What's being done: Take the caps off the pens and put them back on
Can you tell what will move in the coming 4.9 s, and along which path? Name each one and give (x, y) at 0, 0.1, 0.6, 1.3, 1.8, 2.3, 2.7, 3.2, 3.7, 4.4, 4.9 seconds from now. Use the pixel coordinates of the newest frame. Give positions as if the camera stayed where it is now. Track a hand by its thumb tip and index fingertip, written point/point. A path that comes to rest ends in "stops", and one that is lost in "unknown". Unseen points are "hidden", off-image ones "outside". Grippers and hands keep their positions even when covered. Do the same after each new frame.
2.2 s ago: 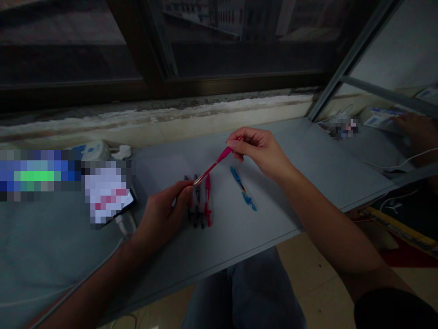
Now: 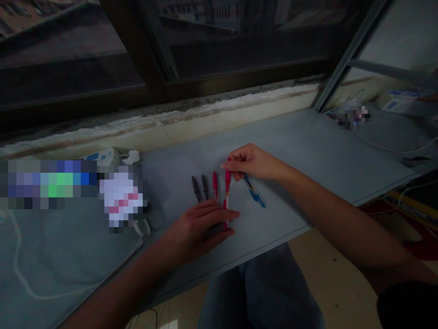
red pen: (227, 194) (226, 191) (229, 192) (230, 198) (247, 191) stops
red pen: (216, 194) (216, 194) (216, 194) (216, 194) (216, 194) (217, 182) (230, 190) (232, 189) (216, 185) (215, 177) (221, 175)
left hand: (229, 228)/(238, 219) (229, 225)/(236, 223) (231, 226)/(241, 219) (233, 230)/(243, 229) (225, 208)/(212, 206) (214, 197)/(209, 204) (220, 205)/(214, 196) (215, 204)/(220, 210) (207, 195)/(209, 201) (205, 190)/(206, 196) (211, 198)/(214, 199)
right hand: (217, 168)/(233, 175) (217, 170)/(231, 176) (215, 171)/(229, 177) (215, 177)/(230, 183) (228, 168)/(243, 170) (215, 168)/(243, 179) (210, 161)/(239, 179) (220, 181)/(247, 183) (225, 180)/(231, 172) (225, 168)/(228, 160) (229, 141)/(233, 127)

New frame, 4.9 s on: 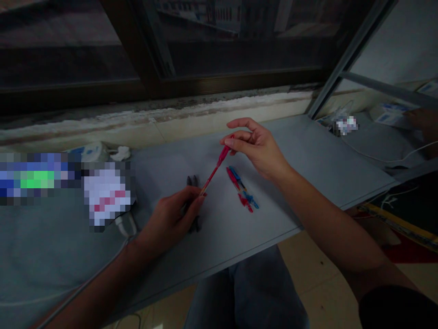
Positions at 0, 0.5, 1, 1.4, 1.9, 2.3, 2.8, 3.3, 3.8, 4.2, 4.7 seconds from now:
red pen: (211, 176) (210, 176) (203, 183) (202, 183) (202, 188) (210, 189) (216, 194) (216, 188) (217, 193) (217, 196) (217, 199)
left hand: (202, 199)/(205, 200) (199, 199)/(202, 200) (196, 195)/(200, 197) (195, 195)/(198, 195) (198, 198)/(199, 199) (207, 209)/(209, 193) (219, 227)/(227, 221) (213, 218)/(224, 213) (219, 228)/(227, 218) (220, 234)/(227, 221) (220, 234)/(226, 226)
right hand: (222, 142)/(228, 129) (222, 145)/(227, 138) (216, 161)/(228, 165) (217, 174)/(227, 172) (214, 168)/(236, 180) (212, 165)/(236, 179) (206, 172)/(223, 182) (210, 167)/(223, 176) (207, 180)/(221, 183) (207, 181)/(223, 184) (207, 187)/(222, 188)

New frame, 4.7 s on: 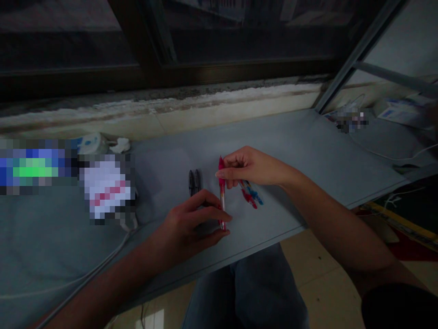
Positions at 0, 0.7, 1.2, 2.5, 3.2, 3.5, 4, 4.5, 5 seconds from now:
red pen: (222, 195) (223, 197) (220, 193) (241, 196) stops
black pen: (198, 187) (198, 187) (198, 187) (204, 182) (223, 190) (214, 185) (209, 179) (211, 179) (214, 174)
left hand: (224, 230)/(230, 223) (224, 232)/(231, 223) (222, 226)/(227, 220) (202, 197)/(199, 200) (207, 201)/(214, 210) (203, 194)/(210, 201) (200, 189)/(207, 193) (201, 190)/(206, 191) (206, 194)/(208, 195)
right hand: (211, 182)/(227, 183) (213, 181)/(230, 185) (206, 174)/(222, 185) (210, 202)/(224, 197) (212, 184)/(240, 189) (215, 178)/(230, 178) (218, 171)/(222, 164) (220, 162)/(228, 162) (227, 147)/(228, 139)

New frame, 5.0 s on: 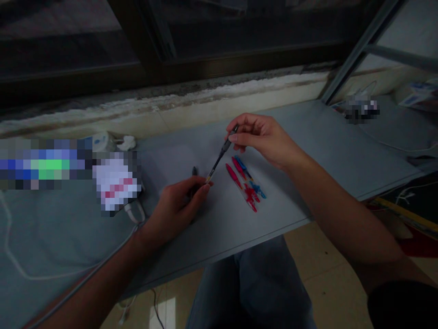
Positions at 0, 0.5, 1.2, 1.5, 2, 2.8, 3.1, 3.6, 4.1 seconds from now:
black pen: (214, 168) (210, 173) (210, 175) (212, 177) (209, 174) (210, 179) (223, 181) (225, 186) (223, 187)
left hand: (208, 188)/(211, 189) (206, 186)/(210, 189) (204, 184)/(207, 189) (205, 185)/(208, 188) (204, 184)/(207, 186) (211, 195)/(217, 177) (223, 218)/(233, 207) (226, 224)/(229, 218) (224, 221)/(230, 220)
right hand: (227, 140)/(228, 133) (220, 156)/(222, 151) (222, 168)/(226, 159) (221, 161)/(234, 169) (224, 165)/(233, 166) (217, 156)/(239, 167) (213, 160)/(233, 168) (212, 164)/(232, 171) (213, 167)/(230, 173)

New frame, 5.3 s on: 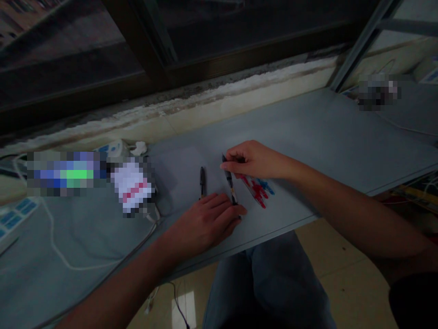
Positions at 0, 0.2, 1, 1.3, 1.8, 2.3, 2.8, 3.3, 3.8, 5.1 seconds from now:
black pen: (203, 188) (203, 188) (204, 183) (228, 189) (221, 180) (222, 181) (218, 175) (218, 169) (221, 167) (217, 175)
left hand: (237, 219)/(243, 216) (236, 218)/(241, 217) (209, 188)/(210, 180) (228, 210)/(233, 203) (215, 189)/(219, 192) (214, 186)/(213, 205) (209, 183)/(210, 196) (209, 182)/(211, 190) (214, 186)/(215, 189) (214, 183)/(216, 185)
right hand: (219, 169)/(237, 172) (219, 169)/(237, 173) (217, 169)/(236, 173) (209, 175)/(235, 187) (211, 163)/(244, 175) (224, 180)/(236, 175) (228, 175)/(226, 164) (227, 160)/(226, 156) (228, 143)/(230, 143) (231, 169)/(231, 162)

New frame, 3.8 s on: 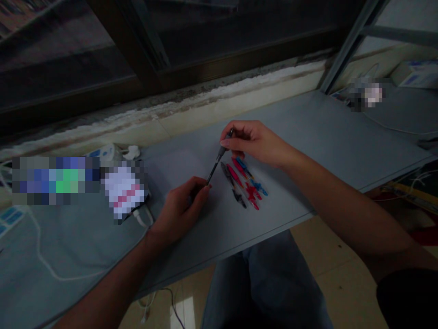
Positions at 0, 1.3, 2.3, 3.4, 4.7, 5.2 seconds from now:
black pen: (213, 170) (210, 177) (210, 179) (209, 180) stops
right hand: (220, 146)/(222, 146) (224, 171)/(224, 164) (221, 170)/(228, 171) (222, 171)/(226, 174) (221, 177)/(230, 180) (221, 172)/(240, 179)

